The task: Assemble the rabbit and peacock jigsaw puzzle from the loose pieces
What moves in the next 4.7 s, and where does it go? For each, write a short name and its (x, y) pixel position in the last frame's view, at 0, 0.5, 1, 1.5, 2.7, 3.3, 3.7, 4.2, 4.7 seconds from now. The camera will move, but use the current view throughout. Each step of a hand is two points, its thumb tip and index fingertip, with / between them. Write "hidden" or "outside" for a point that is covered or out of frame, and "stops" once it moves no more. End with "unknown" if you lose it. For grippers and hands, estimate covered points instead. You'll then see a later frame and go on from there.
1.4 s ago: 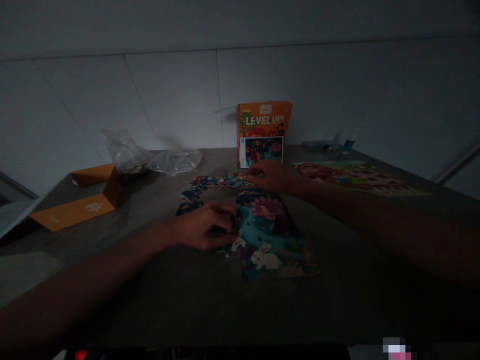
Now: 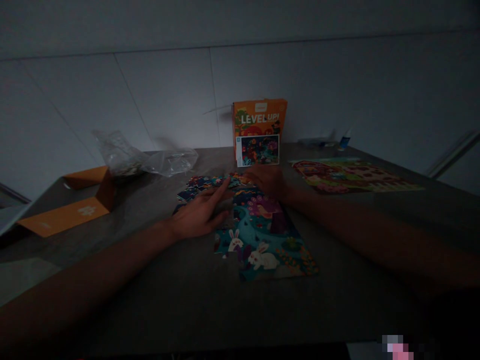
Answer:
dark multicolored puzzle piece: (239, 178) (228, 184) (230, 191) (227, 196) (225, 196) (225, 196) (225, 196) hidden hidden
red patterned puzzle piece: hidden hidden hidden hidden hidden (251, 175) (239, 176) (228, 192) (231, 195)
left hand: (227, 212)/(231, 177) (225, 203)/(231, 195) (219, 203)/(234, 201) (220, 197)/(232, 189) (218, 197)/(227, 185) (219, 198)/(226, 185) (218, 197)/(227, 185) (220, 198)/(229, 187) (225, 203)/(232, 187)
right hand: (245, 175)/(243, 175) (235, 204)/(239, 194) (235, 199)/(230, 190) (234, 196)/(236, 193) (246, 180)/(242, 178) (249, 183)/(247, 169) (245, 175)/(245, 178) (234, 193)/(240, 196) (236, 191)/(232, 190)

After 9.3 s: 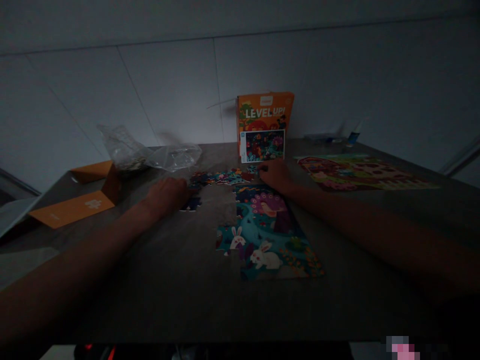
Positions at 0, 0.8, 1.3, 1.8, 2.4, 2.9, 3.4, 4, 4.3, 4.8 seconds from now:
navy puzzle piece: (191, 204) (194, 202) (202, 197) (221, 193) (231, 190) (255, 169) hidden hidden hidden hidden
left hand: (196, 191)/(182, 197) (206, 205)/(186, 205) (208, 204)/(204, 192) (220, 196)/(221, 193) (226, 199)/(231, 194) (205, 186)/(196, 176) (202, 189)/(196, 186) (202, 189)/(196, 184) (201, 188)/(197, 180) (203, 181)/(203, 170)
right hand: (261, 170)/(256, 171) (258, 174)/(260, 174) (246, 177)/(239, 172) (238, 200)/(228, 196) (236, 193)/(236, 193) (261, 162)/(258, 163) (259, 170)/(261, 170) (256, 171)/(256, 170) (253, 170)/(255, 171) (250, 170)/(252, 172)

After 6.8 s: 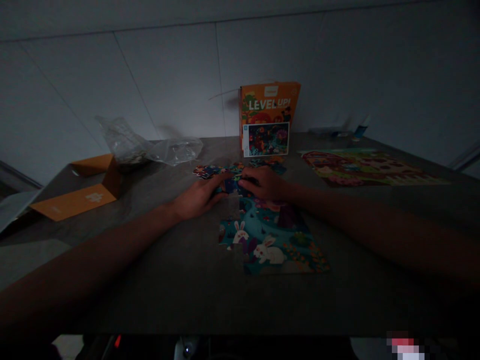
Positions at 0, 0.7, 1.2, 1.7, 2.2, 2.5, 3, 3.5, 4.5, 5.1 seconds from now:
blue patterned puzzle piece: (233, 185) (259, 167) hidden hidden hidden hidden hidden hidden hidden hidden
teal and red puzzle piece: hidden hidden (225, 185) (229, 188) (233, 187) (234, 185) (233, 183) (232, 184) (232, 185) (265, 159)
left hand: (226, 194)/(232, 177) (223, 196)/(236, 180) (219, 190)/(234, 177) (226, 193)/(226, 185) (226, 195)/(226, 185) (225, 197)/(229, 180) (225, 195)/(230, 179) (224, 195)/(230, 178) (224, 195)/(233, 178) (222, 189)/(224, 171)
right hand: (239, 183)/(245, 185) (259, 165)/(262, 168) (244, 176)/(244, 175) (239, 197)/(238, 193) (240, 187)/(243, 191) (242, 183)/(248, 189) (242, 183)/(247, 188) (242, 183)/(247, 188) (239, 186)/(239, 186) (262, 162)/(260, 158)

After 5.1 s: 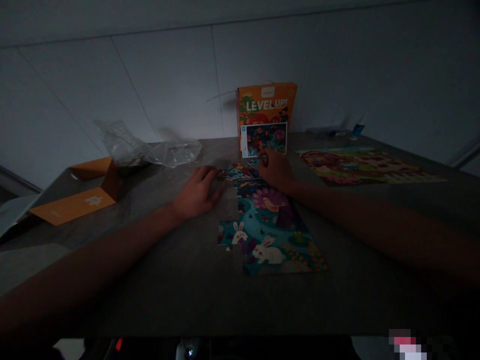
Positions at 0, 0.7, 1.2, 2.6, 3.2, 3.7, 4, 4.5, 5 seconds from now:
dark floral puzzle piece: hidden (206, 176) (204, 175) (210, 178) (233, 183) stops
left hand: (221, 190)/(223, 172) (210, 182)/(205, 177) (205, 181)/(204, 178) (211, 185)/(207, 182) (225, 191)/(230, 190) (224, 191)/(232, 181) (223, 191)/(232, 181) (223, 192)/(233, 181) (220, 190)/(228, 175)
right hand: (261, 163)/(258, 158) (261, 168)/(258, 164) (256, 170)/(251, 170) (249, 172)/(244, 176) (240, 185)/(239, 185) (240, 182)/(243, 184) stops

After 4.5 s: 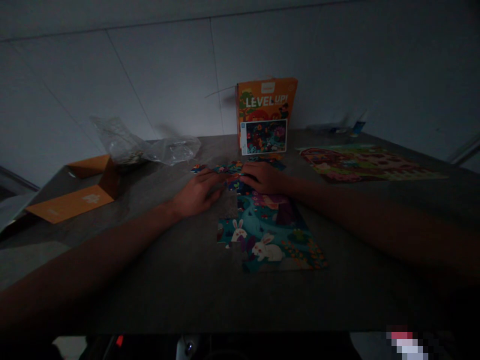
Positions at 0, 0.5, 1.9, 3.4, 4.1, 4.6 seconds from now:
left hand: (223, 189)/(232, 178) (220, 188)/(227, 173) (228, 197)/(235, 189) stops
right hand: (240, 179)/(243, 182) (240, 180)/(244, 183) (240, 184)/(235, 181) (242, 183)/(236, 176) (242, 184)/(237, 179) (241, 185)/(234, 173)

